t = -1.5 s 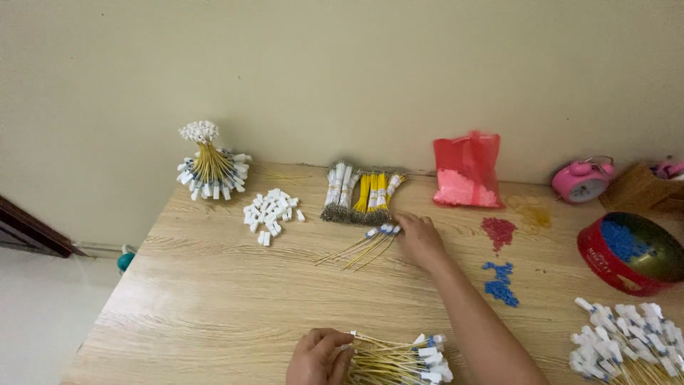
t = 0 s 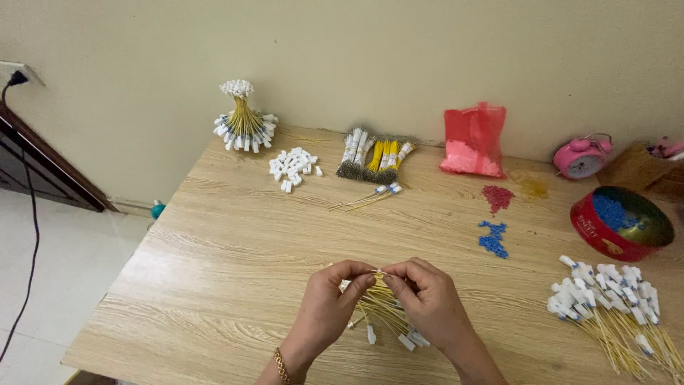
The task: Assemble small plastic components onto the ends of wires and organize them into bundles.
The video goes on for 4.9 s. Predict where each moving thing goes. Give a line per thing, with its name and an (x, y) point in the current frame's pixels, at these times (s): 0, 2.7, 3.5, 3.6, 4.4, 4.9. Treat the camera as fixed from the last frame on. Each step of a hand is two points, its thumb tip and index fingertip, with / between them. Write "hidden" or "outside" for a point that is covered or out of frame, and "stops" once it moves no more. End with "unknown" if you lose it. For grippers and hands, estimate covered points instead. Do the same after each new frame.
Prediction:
red plastic bag: (473, 142) (236, 183) (344, 209) (346, 210) (344, 219) (345, 221)
yellow wire with white and blue plug: (386, 274) (255, 174) (399, 263) (402, 259) (406, 256) (408, 251)
left hand: (371, 278)/(373, 273) (255, 216)/(244, 188) (298, 222)/(300, 207) (288, 222)/(297, 217) (307, 245)/(305, 242) (303, 249)/(298, 235)
right hand: (387, 279)/(386, 273) (272, 171)/(268, 164) (371, 220)/(375, 215) stops

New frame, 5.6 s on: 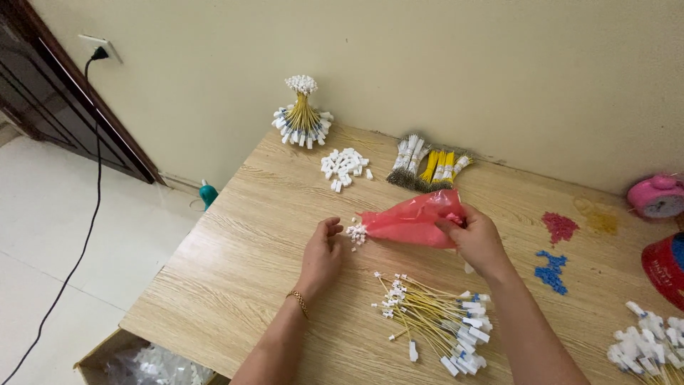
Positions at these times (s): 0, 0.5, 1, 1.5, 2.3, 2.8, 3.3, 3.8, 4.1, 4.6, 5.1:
red plastic bag: (415, 221) (423, 221) (434, 230) (435, 227) (444, 225) (555, 151) (576, 169) stops
yellow wire with white and blue plug: (467, 263) (469, 264) (463, 273) (463, 272) hidden hidden hidden (448, 284) (436, 292) (434, 302) (436, 296)
small white plastic connector: hidden hidden hidden hidden hidden hidden hidden (395, 252) (423, 285) (426, 296) (416, 291)
left hand: (338, 242)/(338, 221) (344, 242)/(342, 226) (391, 245)/(389, 241) (402, 237)/(394, 220) (433, 229)/(436, 220) (387, 213)/(382, 191) (374, 234)/(374, 225) (392, 257)/(391, 253) (415, 293)/(420, 287) (419, 296)/(426, 295) (409, 290)/(418, 285)
right hand: (439, 223)/(440, 212) (448, 223)/(450, 212) (460, 231)/(457, 222) (465, 229)/(460, 219) (440, 229)/(447, 219) (581, 148)/(589, 149) (538, 184)/(537, 164) (451, 290)/(438, 283) (444, 301)/(431, 295) (441, 312)/(434, 306) (441, 302)/(440, 302)

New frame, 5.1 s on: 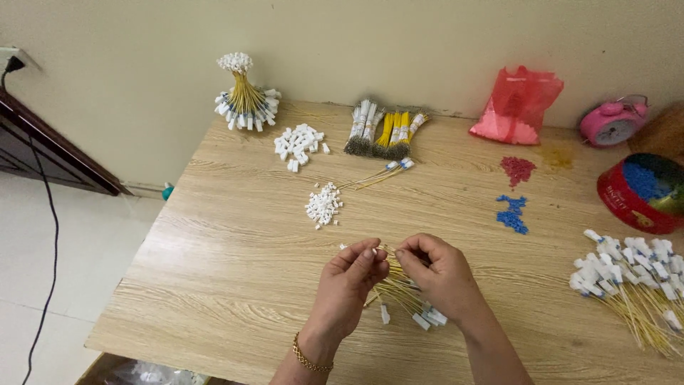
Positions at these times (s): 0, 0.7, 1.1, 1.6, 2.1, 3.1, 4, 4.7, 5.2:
yellow wire with white and blue plug: (394, 251) (393, 256) (394, 264) (398, 265) (397, 266) (390, 265) (393, 253) hidden hidden
yellow wire with white and blue plug: hidden hidden hidden hidden hidden hidden (371, 179) (400, 213) (393, 254)
small white plastic connector: (375, 250) (376, 253) (382, 260) (385, 263) (386, 264) (385, 263) (370, 245) hidden hidden
left hand: (368, 251)/(377, 244) (370, 255)/(377, 245) (374, 258)/(387, 254) (378, 261)/(391, 257) (378, 262)/(389, 257) (378, 264)/(386, 262) (367, 261)/(367, 247) (392, 214)/(385, 198) (377, 249)/(374, 252)
right hand: (400, 255)/(400, 256) (398, 261)/(398, 264) (401, 267)/(403, 270) (402, 271)/(406, 272) (402, 271)/(408, 272) (390, 268)/(392, 270) (391, 165)/(387, 161) (412, 221)/(410, 202) (428, 247)/(426, 224)

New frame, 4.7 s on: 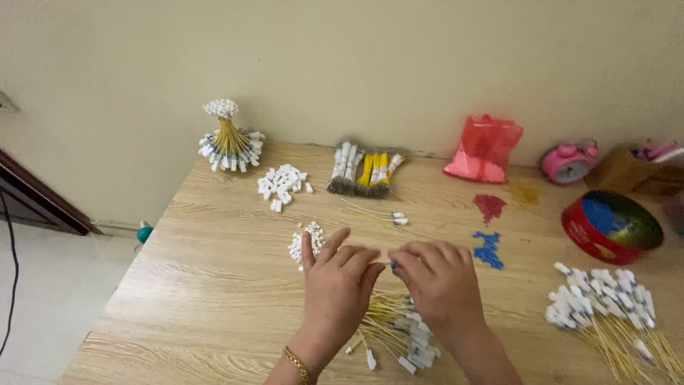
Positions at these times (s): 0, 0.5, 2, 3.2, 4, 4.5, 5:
yellow wire with white and blue plug: (386, 264) (379, 304) (375, 295) (386, 274) (379, 298) (380, 301) (380, 304)
left hand: (378, 265)/(371, 249) (363, 299)/(360, 301) (362, 298)/(366, 295) (301, 228)/(298, 229) (359, 298)/(365, 293) (360, 301)/(366, 299) (363, 303)/(370, 308)
right hand: (397, 271)/(395, 253) (413, 297)/(410, 274) (381, 301)/(383, 301) (386, 280)/(386, 280) (388, 305)/(386, 309) stops

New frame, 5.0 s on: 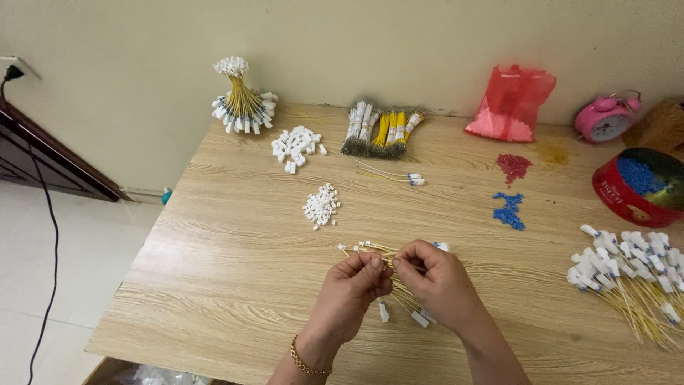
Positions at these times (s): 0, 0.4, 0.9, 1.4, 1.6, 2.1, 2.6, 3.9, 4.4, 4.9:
yellow wire with white and blue plug: (393, 260) (394, 263) (395, 266) (392, 264) (387, 262) (385, 255) (381, 254) (405, 240) stops
yellow wire with white and blue plug: (388, 173) (388, 173) (388, 173) (388, 173) (388, 173) (388, 173) (388, 173) (424, 241) (385, 253) (389, 258)
left hand: (376, 258)/(384, 264) (371, 257)/(381, 254) (374, 262)/(382, 257) (376, 263)/(383, 259) (372, 261)/(379, 257) (368, 256)/(376, 251) (369, 254)/(375, 249) (395, 243)/(392, 242) (380, 258)/(378, 258) (381, 253)/(385, 255)
right hand: (399, 265)/(399, 266) (399, 265)/(400, 268) (396, 268)/(400, 270) (391, 264)/(392, 266) (387, 266)/(388, 267) (388, 261)/(388, 264) (381, 256)/(382, 260) (452, 246)/(451, 212) (389, 261)/(390, 255) (392, 262)/(390, 256)

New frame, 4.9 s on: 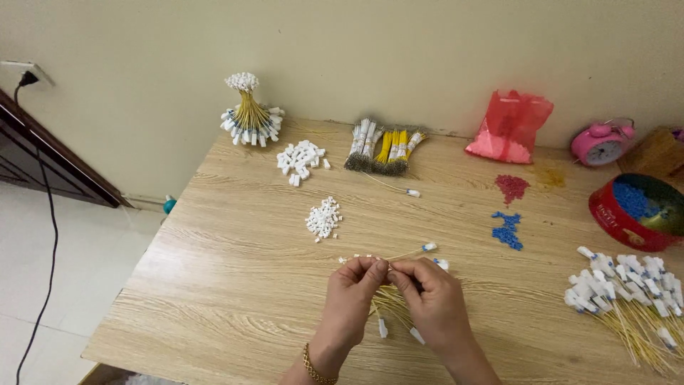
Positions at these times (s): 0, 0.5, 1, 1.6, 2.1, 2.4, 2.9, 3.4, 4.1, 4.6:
small white plastic connector: hidden hidden hidden hidden hidden hidden (368, 255) (384, 271) stops
left hand: (382, 265)/(386, 266) (381, 266)/(382, 266) (380, 268)/(384, 267) (378, 268)/(384, 264) (368, 262)/(374, 265) (338, 239)/(338, 229) (362, 254)/(357, 255) (373, 269)/(378, 267) (380, 279)/(385, 278) (372, 274)/(381, 269)
right hand: (393, 274)/(391, 268) (394, 274)/(389, 273) (396, 279)/(393, 276) (396, 273)/(392, 271) (394, 272)/(394, 273) (397, 265)/(398, 269) (401, 268)/(400, 272) (399, 281)/(400, 284) stops

